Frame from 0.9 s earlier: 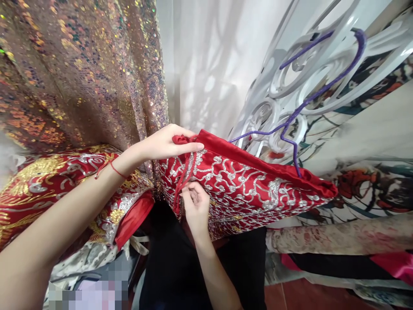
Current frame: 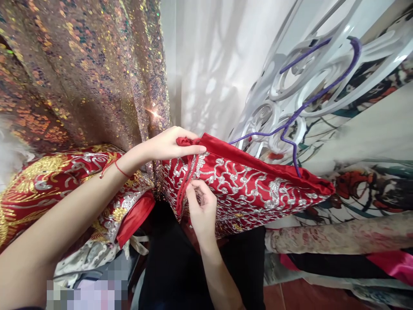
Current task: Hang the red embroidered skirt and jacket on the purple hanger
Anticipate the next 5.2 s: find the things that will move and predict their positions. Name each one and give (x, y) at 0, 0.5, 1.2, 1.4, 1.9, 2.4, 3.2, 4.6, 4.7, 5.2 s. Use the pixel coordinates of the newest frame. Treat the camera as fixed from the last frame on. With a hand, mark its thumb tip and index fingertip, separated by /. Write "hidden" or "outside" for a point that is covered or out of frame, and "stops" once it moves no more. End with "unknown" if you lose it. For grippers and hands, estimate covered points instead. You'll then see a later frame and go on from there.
red embroidered skirt: (237, 191) (237, 191) (245, 199) (243, 198) (243, 198) (242, 198) (244, 196) (259, 210) (253, 205) (246, 205)
left hand: (205, 151)/(188, 156) (204, 152)/(186, 157) (170, 195)/(172, 189) (182, 190)/(184, 187) (184, 200)/(187, 202) (184, 195)/(186, 194) (196, 194)/(199, 193) (192, 153)/(189, 150) (195, 153)/(189, 151) (194, 154)/(191, 161)
right hand: (188, 184)/(185, 190) (188, 182)/(188, 185) (189, 182)/(186, 182) (189, 185)/(187, 187) (199, 174)/(194, 178) (201, 169)/(198, 176) (200, 211)/(191, 215) (377, 184)/(361, 188) (361, 170)/(355, 181) (338, 177)/(342, 177)

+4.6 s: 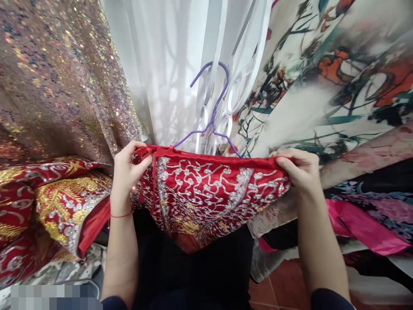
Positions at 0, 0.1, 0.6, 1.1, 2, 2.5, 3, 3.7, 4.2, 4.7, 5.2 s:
red embroidered skirt: (206, 194) (203, 191) (199, 193) (199, 192) (197, 193) (198, 188) (190, 188) (199, 186) (197, 183) stops
left hand: (151, 155)/(148, 152) (152, 155)/(148, 154) (149, 155)/(151, 162) (143, 153)/(145, 156) (133, 176)/(137, 174) (134, 152)/(137, 154) (122, 154)/(127, 162) (155, 164)/(150, 157) (145, 180)/(145, 179) (137, 185)/(145, 187) (153, 185)/(149, 178)
right hand: (275, 160)/(275, 166) (269, 152)/(273, 161) (263, 160)/(268, 160) (248, 164)/(252, 164) (218, 186)/(214, 185) (272, 168)/(270, 177) (269, 157)/(262, 161) (162, 176)/(163, 168) (156, 188)/(157, 192) (152, 189)/(145, 184) (153, 184)/(146, 194)

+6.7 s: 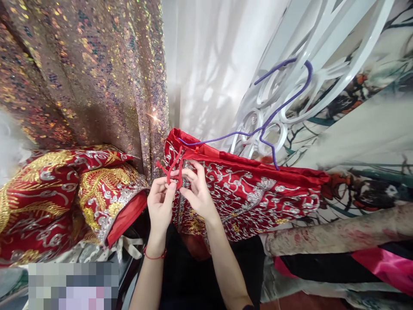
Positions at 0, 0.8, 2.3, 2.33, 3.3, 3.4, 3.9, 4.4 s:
red embroidered skirt: (231, 191) (224, 190) (223, 197) (222, 197) (226, 202) (226, 202) (224, 203) (223, 199)
left hand: (174, 184)/(171, 183) (157, 149)/(155, 150) (169, 150)/(172, 149) (167, 147)/(169, 146) (195, 168)/(190, 167) (192, 163)/(188, 165) (174, 141)/(173, 144) (170, 137)/(171, 139)
right hand: (181, 187)/(188, 162) (236, 182)/(239, 183) (198, 164)/(199, 168) (196, 167)/(197, 171) (189, 162)/(182, 161) (190, 159)/(183, 157) (204, 150)/(200, 150) (215, 149)/(210, 150)

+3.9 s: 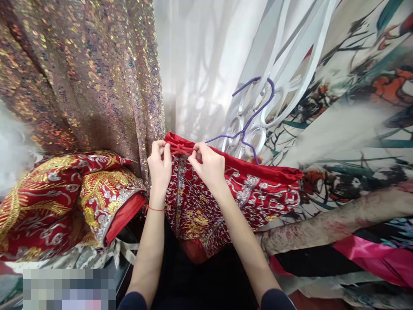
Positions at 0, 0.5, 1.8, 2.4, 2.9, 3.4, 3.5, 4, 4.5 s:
red embroidered skirt: (214, 200) (214, 197) (215, 196) (215, 197) (218, 195) (216, 191) (215, 190) (222, 192) (215, 200)
left hand: (169, 145)/(168, 148) (166, 142)/(166, 144) (165, 140)/(173, 134) (158, 149)/(165, 151) (146, 152)/(154, 151) (175, 156)/(171, 159) (176, 156)/(172, 158) (179, 173)/(180, 167) (166, 160)/(165, 160)
right hand: (195, 152)/(192, 153) (205, 152)/(202, 153) (205, 153)/(204, 151) (214, 157)/(223, 167) (233, 157)/(239, 176) (234, 157)/(236, 174) (226, 164)/(225, 174) (185, 167)/(177, 163) (195, 163)/(193, 160)

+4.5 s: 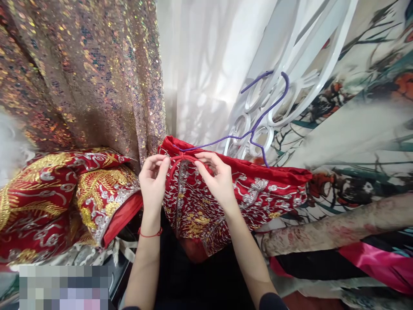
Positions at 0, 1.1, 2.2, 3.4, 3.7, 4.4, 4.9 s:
red embroidered skirt: (218, 202) (217, 205) (226, 197) (230, 195) (227, 195) (218, 202) (219, 204)
left hand: (167, 159)/(166, 159) (181, 156)/(181, 156) (184, 154)/(184, 155) (165, 153)/(166, 150) (161, 153)/(162, 150) (161, 148)/(160, 147) (163, 147)/(164, 148)
right hand: (197, 163)/(195, 160) (198, 168)/(194, 166) (190, 179)/(183, 178) (195, 155)/(184, 163) (189, 160)/(191, 162) (206, 168)/(199, 174) (196, 161)/(195, 161)

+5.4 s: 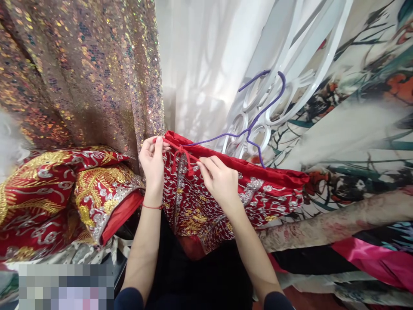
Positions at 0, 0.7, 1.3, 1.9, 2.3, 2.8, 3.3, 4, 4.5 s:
red embroidered skirt: (216, 200) (220, 194) (221, 193) (226, 193) (218, 198) (223, 201) stops
red and gold embroidered jacket: (71, 198) (71, 198) (71, 198) (71, 198) (71, 198) (56, 207) (24, 211) (130, 167) (144, 164)
left hand: (161, 137)/(162, 139) (165, 136)/(167, 143) (173, 138)/(173, 148) (167, 146)/(167, 151) (174, 159)/(163, 148) (153, 218)/(160, 215) (105, 247)/(96, 219) (124, 95)/(130, 110) (163, 114)/(157, 119)
right hand: (200, 163)/(199, 162) (292, 176)/(290, 176) (298, 178)/(310, 172) (300, 183)/(300, 189) (259, 184)/(279, 172) (84, 217)/(78, 213) (123, 161)/(102, 150) (142, 158)/(142, 146) (159, 139)/(162, 139)

